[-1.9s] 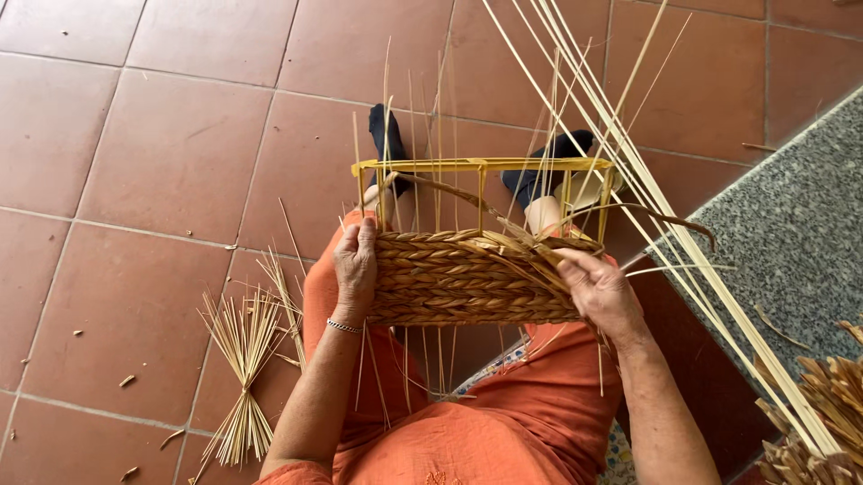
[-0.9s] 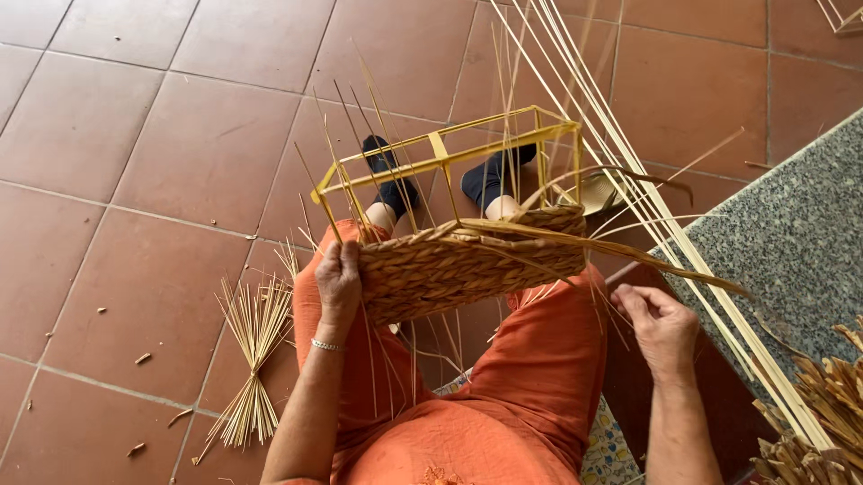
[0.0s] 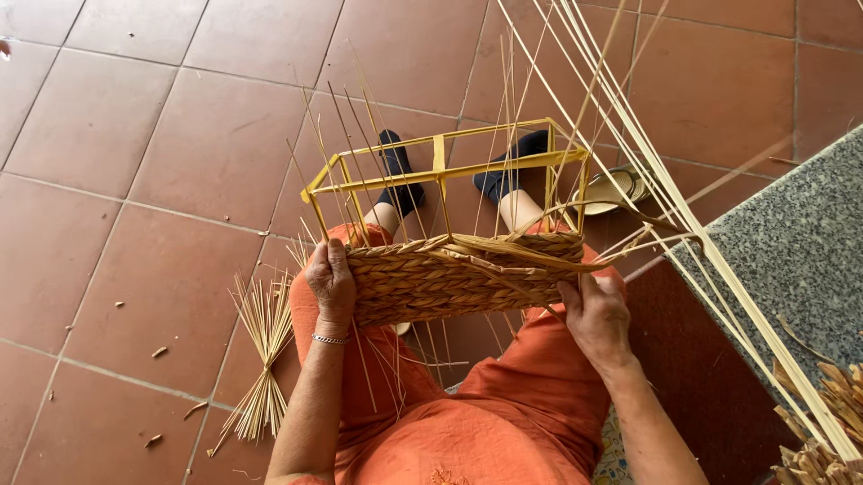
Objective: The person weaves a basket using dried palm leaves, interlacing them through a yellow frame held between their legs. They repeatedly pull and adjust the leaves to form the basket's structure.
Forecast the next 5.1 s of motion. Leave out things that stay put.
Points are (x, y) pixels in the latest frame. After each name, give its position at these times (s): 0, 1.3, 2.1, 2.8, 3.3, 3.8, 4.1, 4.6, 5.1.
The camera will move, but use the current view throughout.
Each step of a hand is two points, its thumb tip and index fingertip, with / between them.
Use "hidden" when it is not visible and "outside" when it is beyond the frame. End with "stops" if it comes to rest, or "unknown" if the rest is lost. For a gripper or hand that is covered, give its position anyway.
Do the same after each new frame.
dried palm leaf weaving strands: (546, 259) (542, 256) (524, 266) (523, 257) (527, 265) (527, 266) (513, 268) (533, 273) (500, 258)
left hand: (333, 241)/(341, 256) (335, 248)/(351, 255) (349, 229)/(365, 240) (376, 260)/(332, 234) (454, 270)/(474, 246) (467, 266)/(471, 255) (466, 266)/(467, 253) (488, 239)/(487, 226) (463, 255)/(486, 236)
right hand: (560, 287)/(576, 275) (559, 298)/(575, 264) (501, 298)/(519, 265) (496, 281)/(494, 260) (500, 285)/(494, 273) (500, 325)/(495, 311) (473, 363)/(465, 347) (557, 297)/(579, 251) (509, 274)/(505, 253)

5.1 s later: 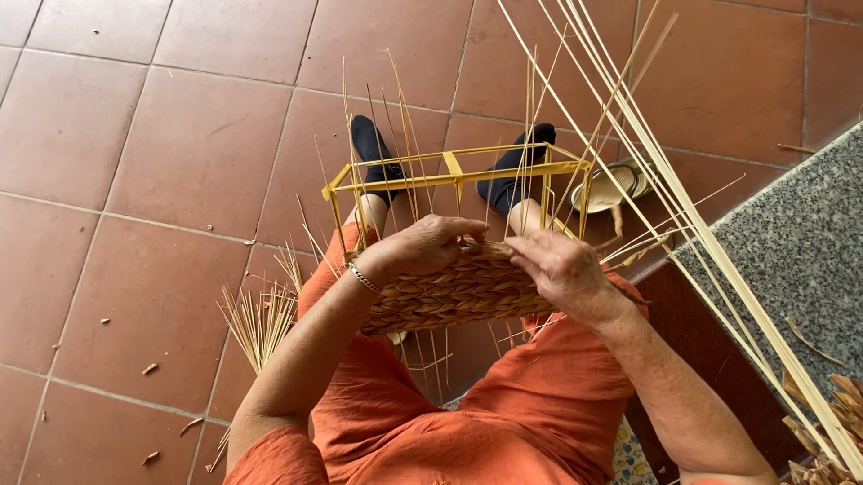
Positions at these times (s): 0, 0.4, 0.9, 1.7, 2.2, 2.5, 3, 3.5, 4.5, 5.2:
dried palm leaf weaving strands: (502, 248) (500, 240) (522, 264) (502, 267) (497, 265) (497, 255) (531, 266) (529, 261) (519, 245) (555, 243)
left hand: (464, 246)/(486, 226) (475, 252)/(485, 233) (487, 263)/(501, 242) (468, 262)/(466, 256) (469, 256)/(465, 248) (469, 231)/(467, 233) (473, 231)/(470, 210) (494, 224)/(498, 222) (489, 276)/(492, 248) (494, 226)/(492, 212)
right hand: (511, 264)/(507, 243) (515, 235)/(519, 233) (526, 245)/(523, 256) (494, 237)/(504, 228) (499, 240)/(502, 221) (503, 255)/(516, 253) (609, 253)/(634, 245) (552, 276)/(559, 271) (514, 245)/(536, 238) (526, 273)/(540, 256)

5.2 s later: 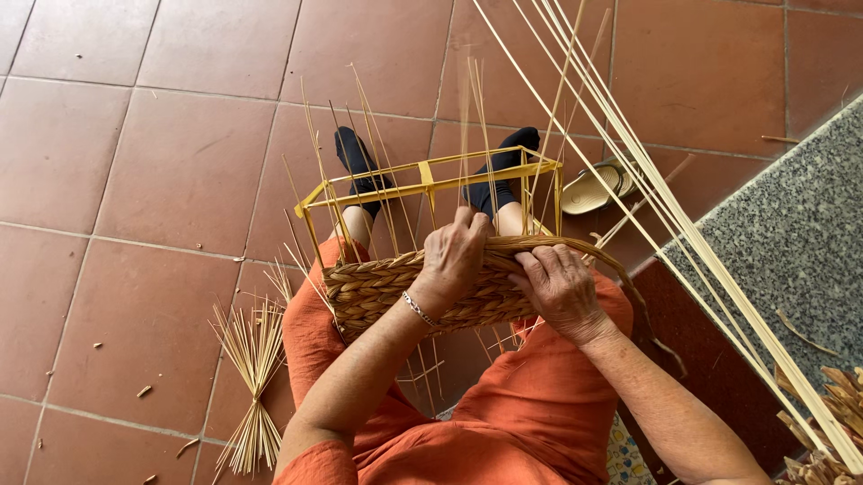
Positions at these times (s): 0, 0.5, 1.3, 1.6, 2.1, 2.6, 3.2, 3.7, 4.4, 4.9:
dried palm leaf weaving strands: (539, 242) (531, 241) (523, 247) (519, 242) (511, 251) (574, 256) (554, 240) (558, 230) (537, 249) (553, 240)
left hand: (479, 229)/(476, 215) (476, 239)/(494, 227) (509, 261)/(498, 246) (493, 252)/(495, 238) (487, 238)/(482, 236) (480, 227)/(467, 190) (504, 250)/(518, 232) (515, 244)/(512, 233) (503, 228)/(496, 200) (517, 237)/(532, 221)
right hand: (512, 274)/(525, 256) (512, 280)/(519, 254) (532, 239)/(538, 236) (523, 245)/(530, 233) (518, 249)/(538, 244) (680, 266)/(708, 226) (564, 241)/(573, 232) (567, 228)/(571, 222) (543, 254)/(563, 241) (570, 248)/(572, 233)

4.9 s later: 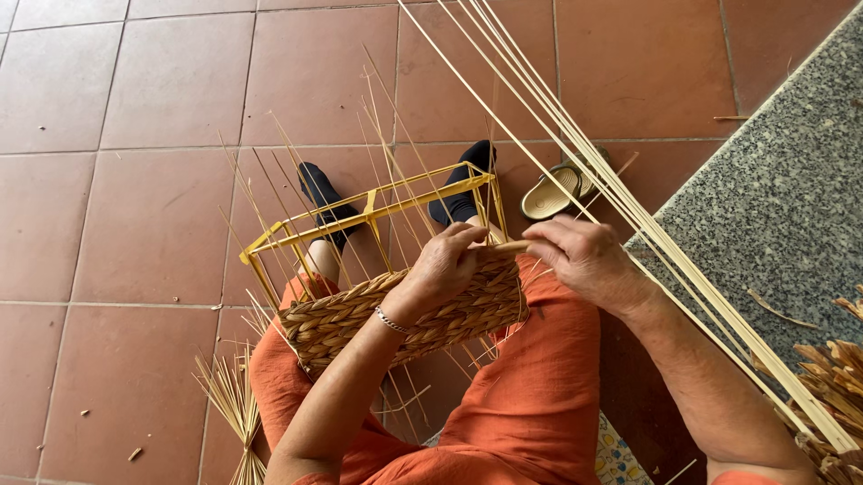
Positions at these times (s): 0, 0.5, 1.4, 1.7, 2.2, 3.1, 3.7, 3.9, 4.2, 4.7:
woven basket with yellow frame: (391, 267) (385, 284) (377, 286) (399, 269) (391, 272) (386, 277) (386, 282) (389, 284) (389, 280) (382, 283)
dried palm leaf weaving strands: (510, 248) (516, 254) (513, 249) (518, 256) (529, 258) (578, 249) (521, 243) (524, 243) (515, 220) (470, 177)
long dried palm leaf: hidden hidden hidden hidden (844, 301) (700, 270) (655, 250) (667, 255) (670, 250) (662, 251)
left hand: (475, 250)/(488, 232) (494, 257)/(484, 248) (468, 236)/(463, 227) (453, 239)/(448, 231) (472, 243)/(468, 235) (478, 279)/(478, 265) (474, 244)/(475, 203) (485, 257)/(491, 235) (494, 249)/(491, 240) (474, 232)/(458, 209)
right hand: (525, 254)/(526, 240) (521, 242)/(529, 246) (554, 241)/(568, 226) (745, 281)/(748, 287) (842, 306)/(840, 303) (481, 250)/(506, 244) (519, 275)/(525, 263) (546, 266)/(551, 255) (533, 199)/(539, 202) (507, 215)/(511, 223)

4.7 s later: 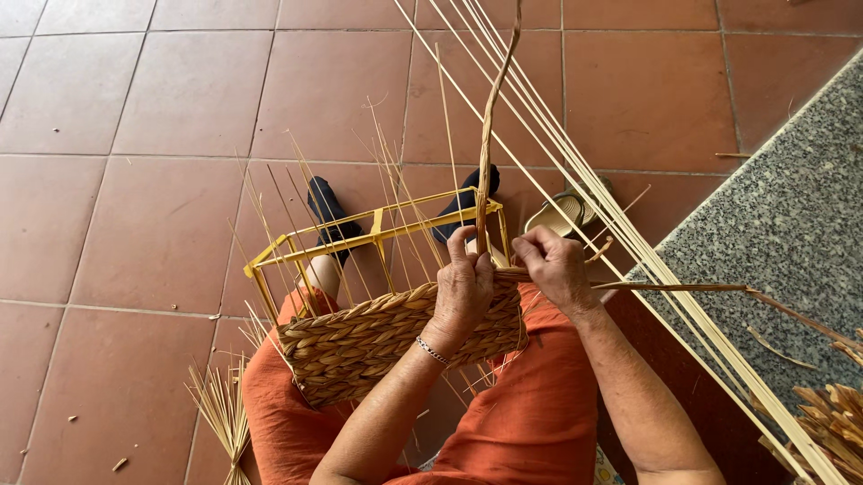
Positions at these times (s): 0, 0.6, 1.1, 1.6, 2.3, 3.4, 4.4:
woven basket with yellow frame: (391, 302) (391, 312) (394, 302) (399, 295) (393, 294) (398, 292) (419, 283)
dried palm leaf weaving strands: (483, 202) (482, 215) (521, 258) (563, 231) (452, 275) (418, 305) (445, 277)
long dried palm leaf: (674, 287) (691, 314) (719, 315) (675, 305) (655, 248) (606, 187) (483, 135)
left hand: (484, 256)/(470, 232) (505, 276)/(500, 274) (506, 268)/(502, 260) (497, 269)/(499, 248) (467, 262)/(486, 253) (476, 282)/(488, 268) (426, 277)/(452, 273)
right hand: (519, 241)/(521, 248) (509, 232)/(492, 222) (557, 218)/(540, 232) (598, 199)/(560, 217) (537, 266)/(525, 271) (529, 260)/(523, 257) (498, 245)/(502, 243)

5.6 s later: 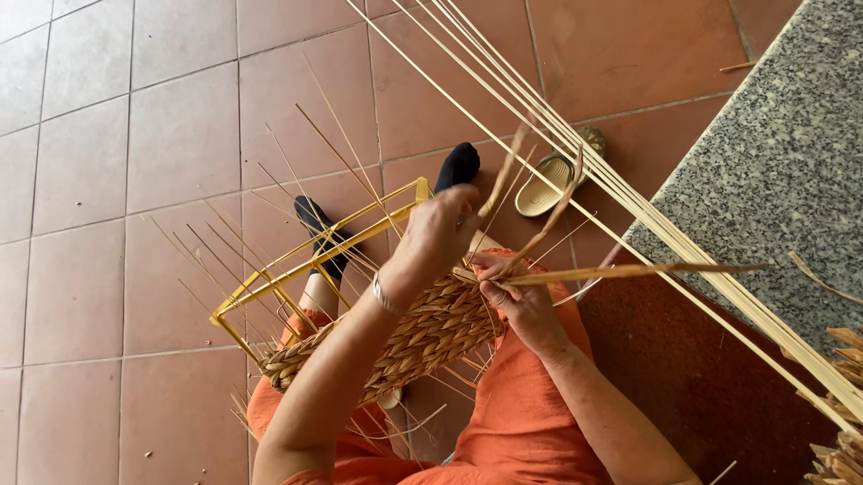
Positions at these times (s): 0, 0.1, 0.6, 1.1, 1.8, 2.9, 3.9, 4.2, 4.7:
dried palm leaf weaving strands: (553, 276) (551, 282) (502, 239) (544, 253) (426, 345) (453, 314) (482, 316) stops
long dried palm leaf: (506, 175) (500, 208) (515, 192) (598, 243) (552, 196) (461, 160) (445, 211) (430, 274) (407, 303)
left hand: (478, 219)/(472, 193) (475, 247)/(473, 220) (445, 241)/(431, 246) (476, 270)/(471, 248) (469, 270)/(456, 262) (440, 263)/(444, 247) (439, 294)/(414, 252) (440, 320)/(407, 272) (395, 381)/(357, 339)
right hand: (484, 284)/(481, 276) (482, 286)/(479, 276) (490, 265)/(485, 264) (488, 275)/(482, 263) (480, 243)/(479, 240) (461, 233)/(468, 215) (461, 240)/(466, 228) (465, 235)/(480, 226) (467, 253)/(454, 242)

